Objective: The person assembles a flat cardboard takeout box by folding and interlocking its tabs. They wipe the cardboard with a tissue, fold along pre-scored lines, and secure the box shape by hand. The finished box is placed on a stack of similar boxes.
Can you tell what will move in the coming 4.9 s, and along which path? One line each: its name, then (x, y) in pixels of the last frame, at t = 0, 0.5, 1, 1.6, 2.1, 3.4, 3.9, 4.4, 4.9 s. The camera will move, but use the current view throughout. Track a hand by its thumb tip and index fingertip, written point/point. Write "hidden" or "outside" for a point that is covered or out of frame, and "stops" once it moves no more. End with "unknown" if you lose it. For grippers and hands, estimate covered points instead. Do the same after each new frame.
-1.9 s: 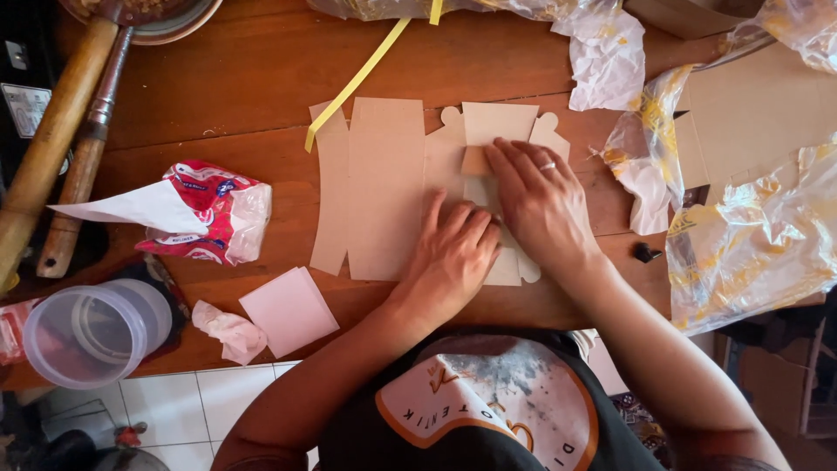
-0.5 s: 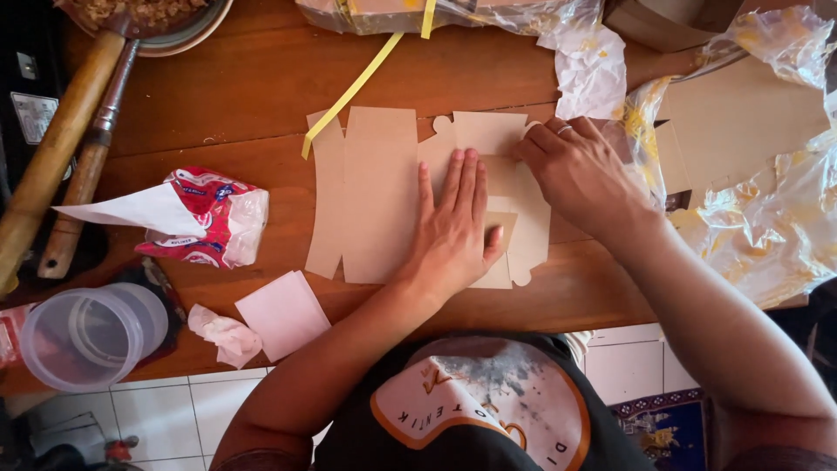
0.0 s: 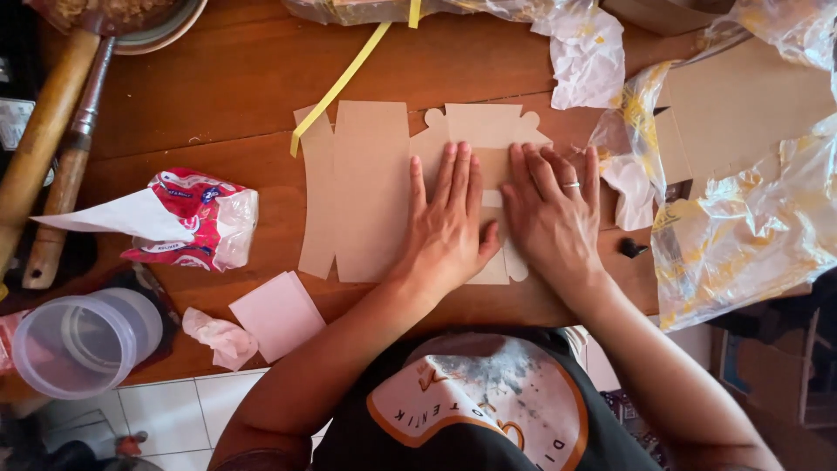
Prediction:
left hand: (493, 229)/(476, 161) (496, 250)/(514, 202) (495, 249)/(506, 233) (500, 280)/(510, 245) (463, 255)/(490, 238) (439, 246)/(418, 225) (427, 252)/(392, 224) (445, 220)/(423, 124) (442, 171)/(447, 110)
right hand: (505, 182)/(517, 145) (561, 204)/(566, 176) (512, 272)/(523, 240) (522, 243)/(536, 213) (536, 274)/(552, 189) (476, 245)/(492, 205) (452, 235)/(468, 209) (449, 185)/(472, 125) (473, 172)/(475, 179)

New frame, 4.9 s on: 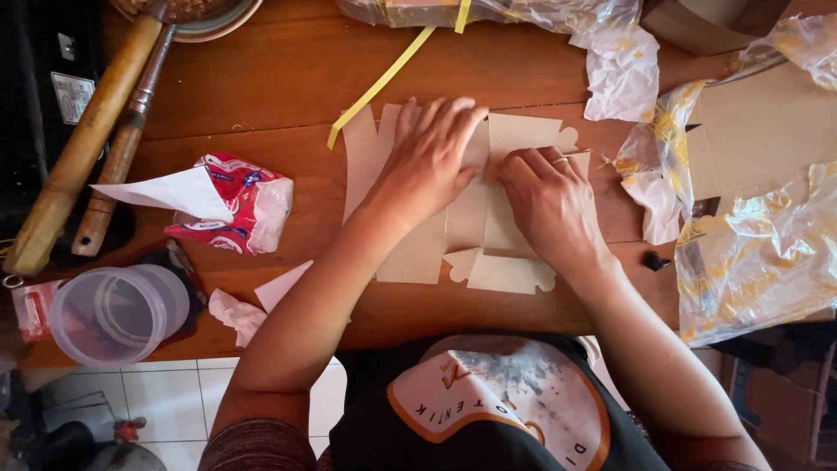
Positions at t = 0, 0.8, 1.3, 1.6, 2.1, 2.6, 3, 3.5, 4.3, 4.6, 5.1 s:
left hand: (472, 173)/(484, 113) (476, 186)/(483, 158) (432, 161)/(421, 107) (425, 166)/(413, 119) (436, 164)/(413, 129) (442, 164)/(422, 122) (431, 193)/(444, 164) (414, 194)/(402, 149) (394, 195)/(368, 167) (403, 191)/(369, 154) (340, 212)/(346, 186)
right hand: (504, 174)/(506, 181) (486, 181)/(485, 152) (477, 191)/(469, 166) (476, 192)/(461, 158) (477, 196)/(461, 154) (476, 196)/(462, 155) (473, 198)/(462, 164) (436, 195)/(435, 157) (423, 205)/(434, 156) (425, 205)/(433, 157) (434, 201)/(427, 159)

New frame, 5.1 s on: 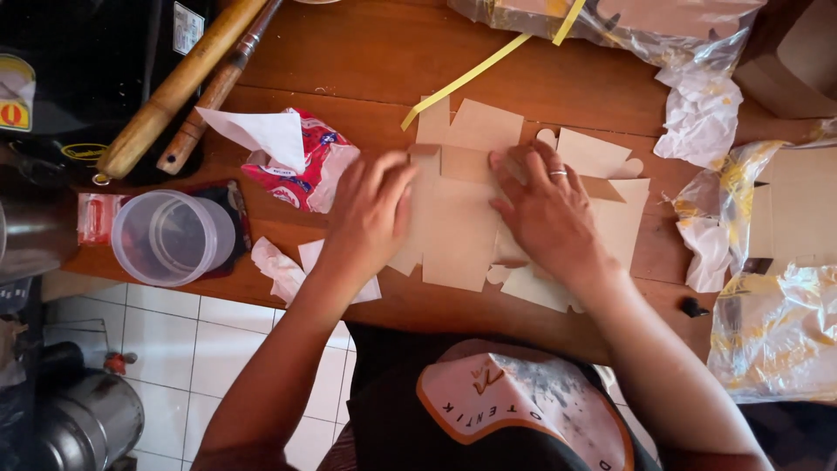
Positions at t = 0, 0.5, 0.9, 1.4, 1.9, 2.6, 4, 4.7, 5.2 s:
brown cardboard takeout box blank: (513, 209) (516, 199) (517, 205) (517, 206) (525, 202) (525, 198) (534, 202) (564, 154) (551, 149)
left hand: (403, 192)/(416, 168) (390, 264)/(410, 227) (408, 266)/(413, 230) (405, 272)/(420, 239) (419, 248)/(423, 240) (421, 230)/(404, 190) (457, 231)/(481, 230) (494, 226)/(514, 216) (484, 248)/(497, 219)
right hand: (492, 202)/(494, 161) (550, 138)/(530, 117) (462, 298)/(430, 231) (467, 277)/(436, 253) (476, 254)/(460, 245) (473, 241)/(472, 218) (603, 170)/(604, 163) (645, 193)/(639, 182) (588, 267)/(577, 245)

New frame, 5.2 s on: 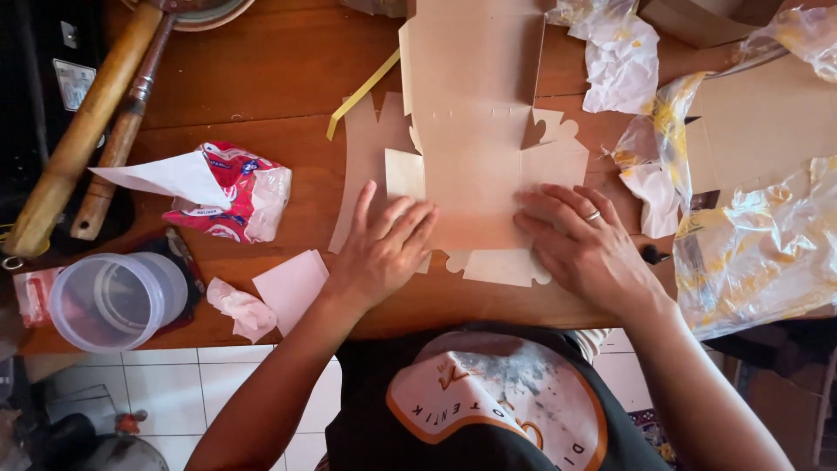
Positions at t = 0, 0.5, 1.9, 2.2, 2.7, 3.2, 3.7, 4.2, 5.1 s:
brown cardboard takeout box blank: (473, 131) (471, 119) (464, 200) (462, 194) (465, 177) (457, 160) (457, 159) (467, 206) (476, 149)
left hand: (433, 242)/(437, 212) (441, 192)/(417, 182) (406, 254)/(414, 248) (421, 270)/(416, 238) (418, 224)/(390, 227) (428, 205)/(377, 150) (424, 208)/(366, 168) (392, 241)/(372, 181) (425, 207)/(392, 201)
right hand: (535, 241)/(520, 221) (516, 196)/(534, 176) (516, 314)/(507, 257) (530, 290)/(514, 238) (513, 230)/(538, 243) (485, 199)/(557, 127) (503, 211)/(576, 133) (546, 231)/(553, 246) (517, 188)/(555, 206)

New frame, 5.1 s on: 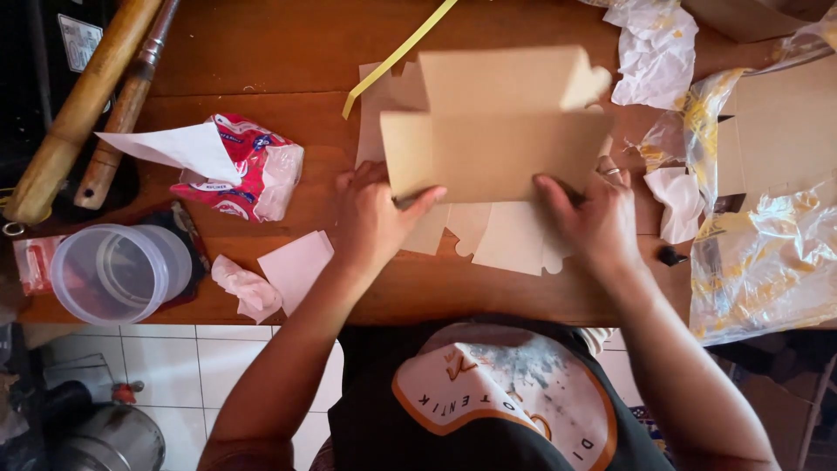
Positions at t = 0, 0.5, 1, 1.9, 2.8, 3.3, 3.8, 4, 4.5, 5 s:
brown cardboard takeout box blank: (497, 137) (487, 129) (487, 135) (480, 194) (482, 215) (480, 220) (480, 218) (485, 218) (492, 209) (495, 216)
left hand: (441, 195)/(406, 187) (482, 186)/(489, 141) (445, 178)/(387, 129) (394, 146)/(394, 137) (441, 135)/(448, 129) (460, 172)/(461, 115) (421, 159)/(413, 118) (428, 152)/(419, 114) (423, 137)/(420, 106) (493, 182)/(495, 163)
right hand: (536, 181)/(573, 202) (485, 180)/(542, 124) (529, 178)/(613, 117) (602, 158)/(612, 147) (537, 143)/(532, 142) (495, 172)/(505, 115) (539, 168)/(587, 121) (553, 153)/(567, 117) (579, 156)/(601, 159) (558, 172)/(567, 169)

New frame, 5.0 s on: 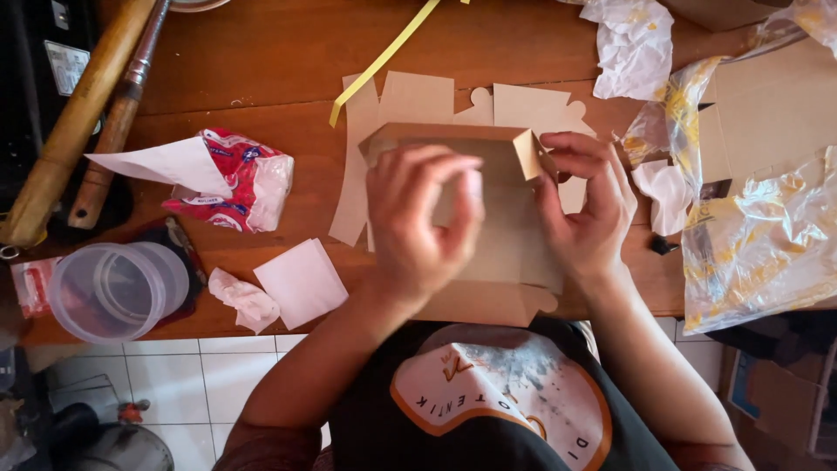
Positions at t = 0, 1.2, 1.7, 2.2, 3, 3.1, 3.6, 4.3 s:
brown cardboard takeout box blank: (481, 216) (494, 233) (488, 189) (494, 186) (494, 175) (493, 172) (497, 135) (477, 106)
left hand: (475, 183)/(476, 164) (416, 232)/(439, 213) (443, 185)/(447, 147) (458, 191)/(478, 178) (461, 171)/(468, 166) (449, 172)/(456, 165) (449, 145)/(456, 123) (507, 198)/(501, 183)
right hand: (540, 169)/(549, 166) (583, 211)/(539, 194) (522, 195)/(597, 126) (518, 202)/(537, 206) (541, 165)/(554, 185) (544, 164)/(555, 181) (566, 168)/(589, 143) (525, 170)/(528, 153)

